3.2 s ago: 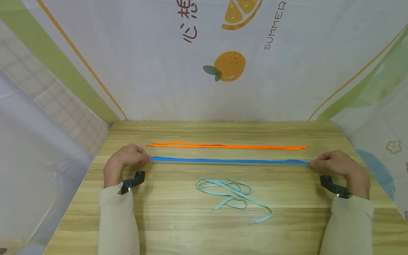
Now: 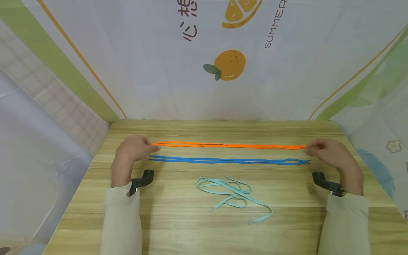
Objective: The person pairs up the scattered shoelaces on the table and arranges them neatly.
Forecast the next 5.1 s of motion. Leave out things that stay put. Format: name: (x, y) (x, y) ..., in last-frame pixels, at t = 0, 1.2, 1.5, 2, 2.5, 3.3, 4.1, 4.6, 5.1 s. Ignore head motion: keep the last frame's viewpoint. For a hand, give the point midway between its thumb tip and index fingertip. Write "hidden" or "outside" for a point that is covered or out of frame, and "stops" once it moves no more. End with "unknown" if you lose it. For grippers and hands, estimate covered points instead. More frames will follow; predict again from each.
mint green shoelace: (218, 183) (218, 183) (218, 183) (218, 183) (226, 184) (224, 181) (215, 172) (208, 154) (214, 150)
left hand: (152, 153) (205, 174) (212, 180) (215, 183) (219, 187) (220, 175) (216, 164) (201, 155) (193, 153)
right hand: (303, 150) (237, 173) (230, 184) (230, 190) (230, 182) (237, 170) (254, 153) (262, 151) (276, 147)

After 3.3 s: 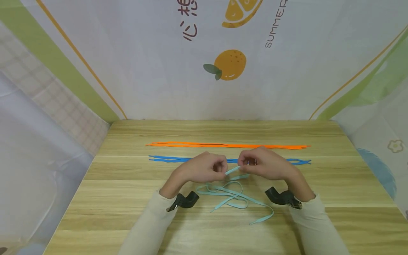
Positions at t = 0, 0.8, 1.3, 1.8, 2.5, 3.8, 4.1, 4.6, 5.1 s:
mint green shoelace: (224, 181) (215, 172) (208, 155) (215, 151) (236, 146) (234, 151) (234, 153) (233, 160) (234, 174)
left hand: (221, 175) (217, 165) (202, 155) (193, 153) (169, 147) (145, 149) (142, 151) (138, 157) (140, 173)
right hand: (237, 170) (255, 154) (263, 151) (277, 148) (297, 147) (320, 155) (321, 157) (325, 162) (319, 175)

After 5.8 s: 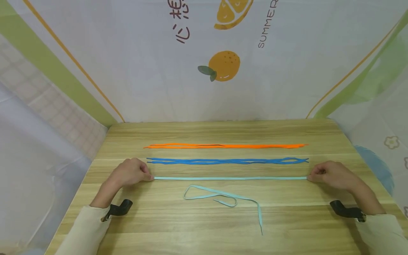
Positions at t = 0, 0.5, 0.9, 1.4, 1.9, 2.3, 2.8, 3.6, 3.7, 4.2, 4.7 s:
mint green shoelace: (217, 192) (217, 192) (217, 192) (217, 192) (217, 192) (217, 192) (217, 192) (217, 192) (239, 197) stops
left hand: (146, 180) (145, 179) (145, 180) (142, 179) (154, 174) (186, 188) (214, 204) (224, 201) (226, 204) (223, 205) (219, 210)
right hand: (308, 179) (306, 178) (306, 178) (308, 178) (306, 177) (285, 186) (260, 210) (257, 220) (258, 221) (258, 226) (256, 227)

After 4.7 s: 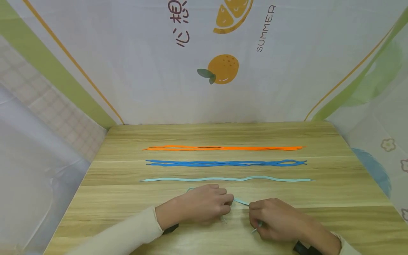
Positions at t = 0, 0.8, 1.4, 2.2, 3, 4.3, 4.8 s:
mint green shoelace: (237, 200) (220, 193) (222, 194) (230, 179) (232, 178) (230, 181) (230, 181)
left hand: (218, 212) (178, 194) (141, 182) (127, 175) (129, 177) (139, 181) (141, 182)
right hand: (255, 229) (273, 198) (302, 183) (326, 173) (334, 175) (318, 180) (314, 180)

